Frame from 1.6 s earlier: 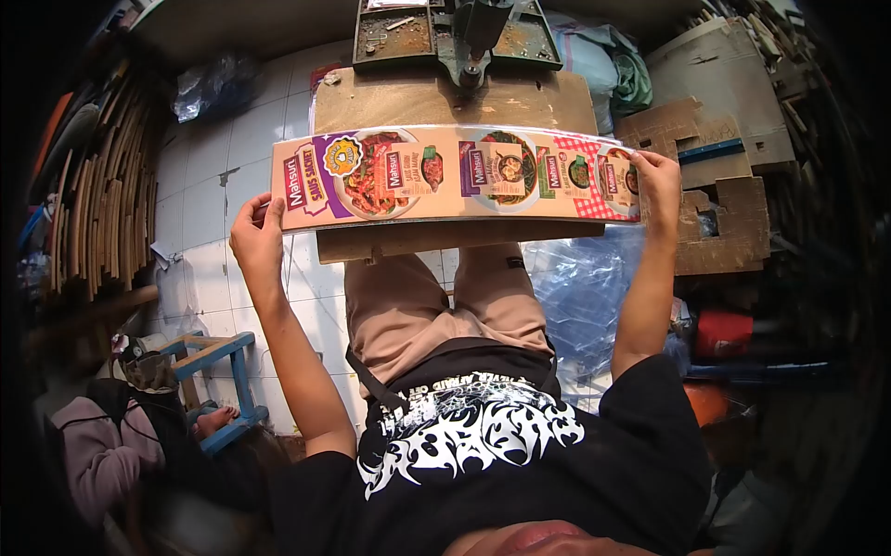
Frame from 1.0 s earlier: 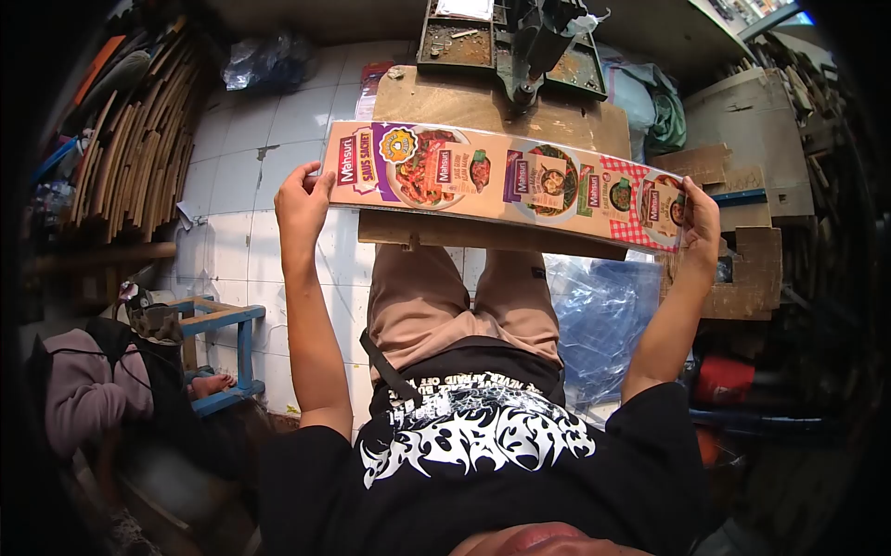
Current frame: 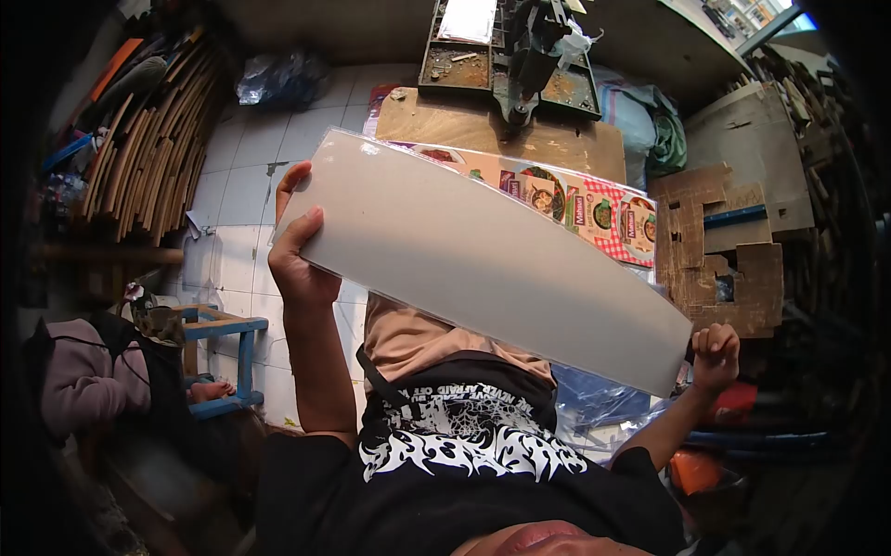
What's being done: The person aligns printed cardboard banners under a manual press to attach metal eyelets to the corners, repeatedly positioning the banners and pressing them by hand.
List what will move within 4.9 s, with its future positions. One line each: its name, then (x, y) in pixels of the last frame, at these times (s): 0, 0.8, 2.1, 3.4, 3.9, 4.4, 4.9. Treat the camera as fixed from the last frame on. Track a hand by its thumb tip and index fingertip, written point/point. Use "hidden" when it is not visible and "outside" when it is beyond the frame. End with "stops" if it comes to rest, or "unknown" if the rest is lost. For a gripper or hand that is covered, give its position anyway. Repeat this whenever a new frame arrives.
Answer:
printed cardboard banner: (494, 260) (539, 229) (538, 198) (539, 200) (539, 198) (542, 214) (495, 215)
left hand: (314, 210)/(306, 163) (506, 136)/(513, 145) (492, 127)/(502, 135) (481, 127)/(482, 132) (481, 126)/(484, 130) (486, 131)/(485, 137) (437, 154)/(439, 156)
right hand: (737, 337)/(719, 350) (596, 245)/(591, 276) (592, 216)/(600, 246) (591, 218)/(604, 246) (592, 216)/(604, 246) (595, 222)/(601, 255) (588, 164)/(573, 159)

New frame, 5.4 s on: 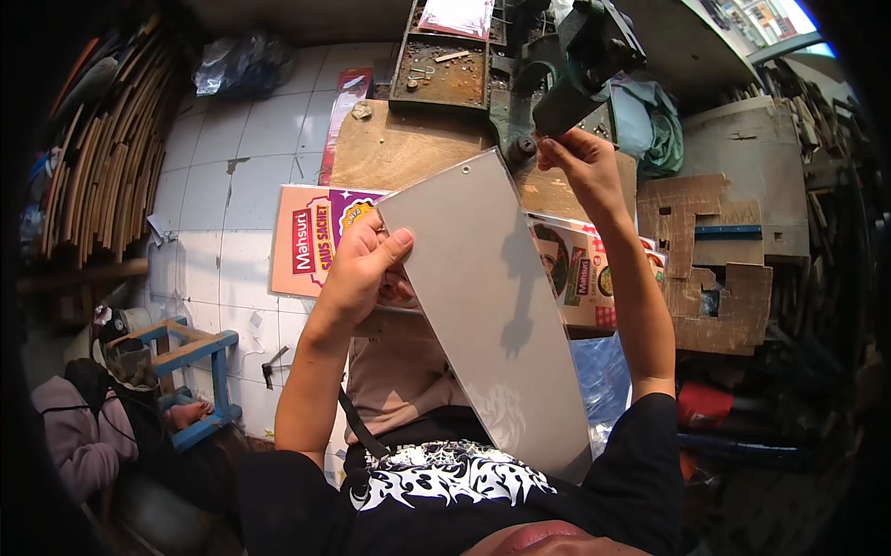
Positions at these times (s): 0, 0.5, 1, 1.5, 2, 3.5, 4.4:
printed cardboard banner: (487, 309) (489, 310) (489, 311) (539, 303) (568, 263) (562, 255) (531, 341)
left hand: (409, 230)/(414, 222) (411, 230)/(412, 226) (412, 231)/(417, 220) (487, 207)/(486, 204) (522, 175)/(526, 174) (517, 186)/(519, 183) (480, 238)/(506, 252)
right hand: (544, 143)/(537, 143) (533, 145)/(532, 134) (523, 151)/(520, 141) (571, 281)/(585, 231) (596, 234)/(609, 199) (592, 236)/(605, 203) (552, 442)/(564, 372)

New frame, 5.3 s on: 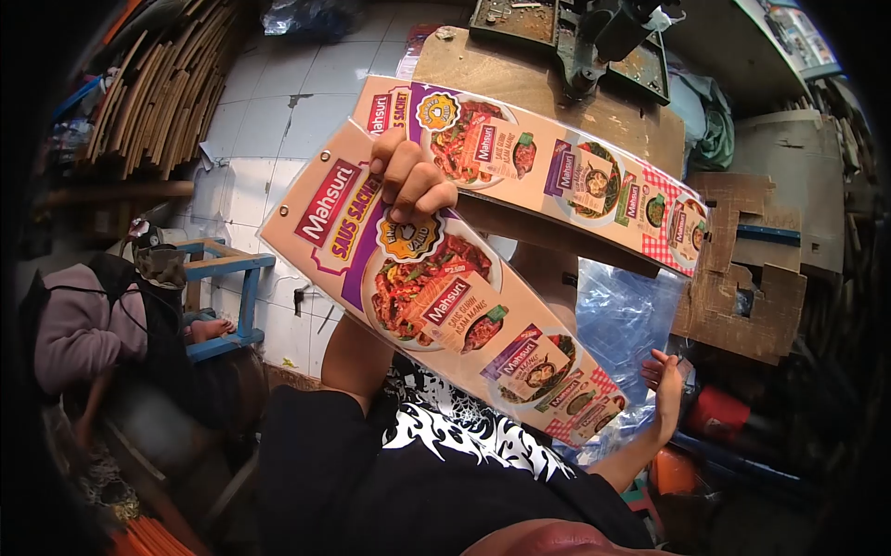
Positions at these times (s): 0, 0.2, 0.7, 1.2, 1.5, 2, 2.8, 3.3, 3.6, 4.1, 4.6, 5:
printed cardboard banner: (452, 309) (456, 320) (520, 252) (549, 160) (540, 157) (527, 191) (553, 118) (546, 121) stops
stack of printed banners: (540, 161) (540, 161) (540, 161) (541, 175) (531, 179) (518, 209) (524, 207) (528, 210) (524, 225) (527, 213) (529, 214) (527, 198)
left hand: (371, 160)/(373, 174) (302, 195)/(310, 202) (284, 161)/(329, 127) (361, 113)/(361, 106) (365, 112)/(368, 108) (350, 145)/(352, 139) (383, 75)/(367, 94) (368, 133)/(364, 141) (360, 153)/(355, 159) (364, 143)/(360, 144) (361, 144)/(349, 141) (346, 155)/(326, 141)
right hand: (673, 357)/(653, 353) (671, 367)/(638, 355) (704, 312)/(698, 295) (716, 216)/(710, 208) (700, 215)/(696, 209) (692, 244)/(688, 237) (695, 170)/(695, 185) (683, 243)/(678, 240) (683, 253)/(677, 250) (684, 246)/(679, 242) (703, 233)/(722, 228) (668, 141)/(669, 138)

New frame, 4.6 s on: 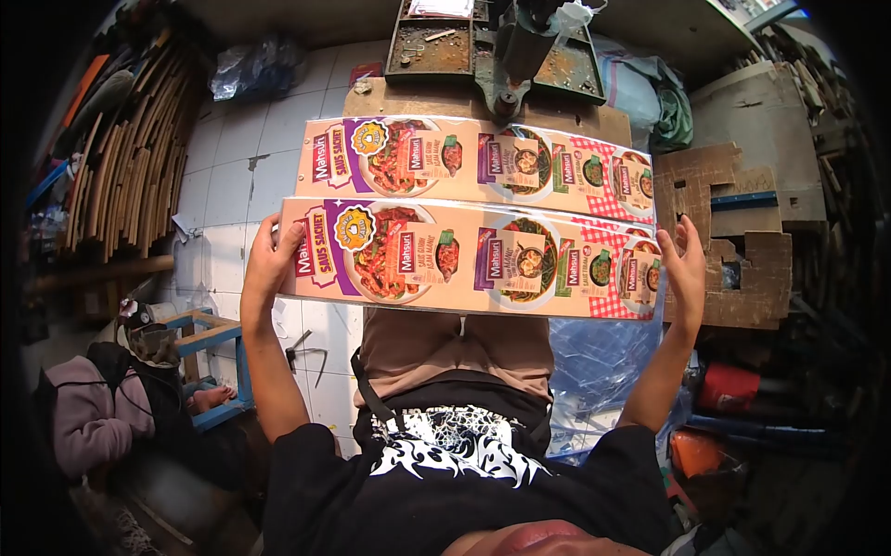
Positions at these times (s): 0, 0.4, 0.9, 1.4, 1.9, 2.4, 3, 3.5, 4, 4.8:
printed cardboard banner: hidden (469, 260) (463, 256) (465, 252) (464, 255) (462, 253) (457, 269) (443, 282) (476, 250) (478, 207)
stack of printed banners: (471, 259) (416, 279) stops
left hand: (298, 224)/(291, 217) (287, 237)/(269, 224) (283, 247)/(271, 235) (279, 243)/(269, 234) (278, 241)/(270, 234) (267, 239)/(261, 236) (223, 269)/(210, 238) (199, 322)/(225, 209) (335, 202)/(334, 163) (381, 183)/(379, 152)
right hand: (663, 230)/(684, 218) (604, 147)/(607, 142) (652, 261)/(665, 255) (660, 263)/(663, 260) (656, 263)/(658, 259) (660, 267)/(662, 261) (679, 271)/(676, 262) (743, 380)/(748, 350) (720, 319)/(699, 304) (591, 84)/(588, 78)

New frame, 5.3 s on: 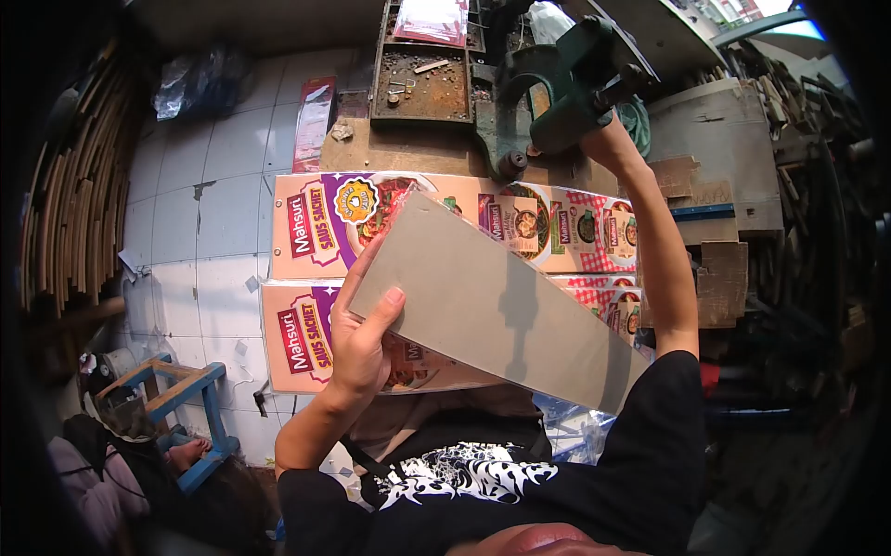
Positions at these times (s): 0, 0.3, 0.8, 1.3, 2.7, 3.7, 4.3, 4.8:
printed cardboard banner: (498, 303) (508, 306) (513, 312) (512, 314) (558, 298) (548, 278) stops
left hand: (400, 292)/(385, 239) (400, 286)/(384, 236) (401, 288)/(387, 237) (401, 286)/(388, 235) (507, 207)/(504, 205) (492, 194)/(494, 194) stops
right hand: (568, 122)/(562, 114) (566, 131)/(564, 123) (534, 152)/(527, 142) (527, 152)/(524, 143) (599, 275)/(602, 236) (586, 258)/(582, 224) stops

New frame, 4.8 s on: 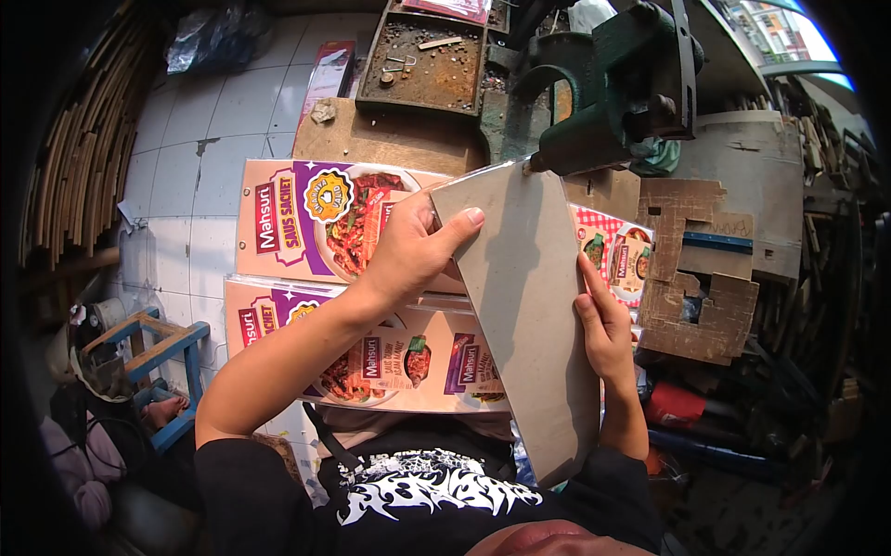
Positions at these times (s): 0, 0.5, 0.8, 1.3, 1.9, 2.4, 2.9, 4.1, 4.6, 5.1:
printed cardboard banner: (532, 317) (530, 322) (538, 348) (500, 386) (491, 375) (492, 376) (497, 381) (559, 302) (552, 298) (551, 298)
left hand: (482, 213)/(485, 205) (480, 214)/(485, 207) (481, 224)/(487, 218) (422, 298)/(437, 266) (418, 302)/(431, 265) (421, 304)/(435, 269) (423, 300)/(437, 269) (510, 216)/(512, 217) (510, 217)/(517, 214) (513, 216)/(514, 221)
right hand: (582, 295)/(585, 256) (582, 297)/(585, 256) (588, 307)/(595, 262) (626, 243)/(608, 231) (565, 166)/(550, 158) (533, 177)/(530, 163) (533, 180)/(525, 164) (588, 276)/(607, 230) stops

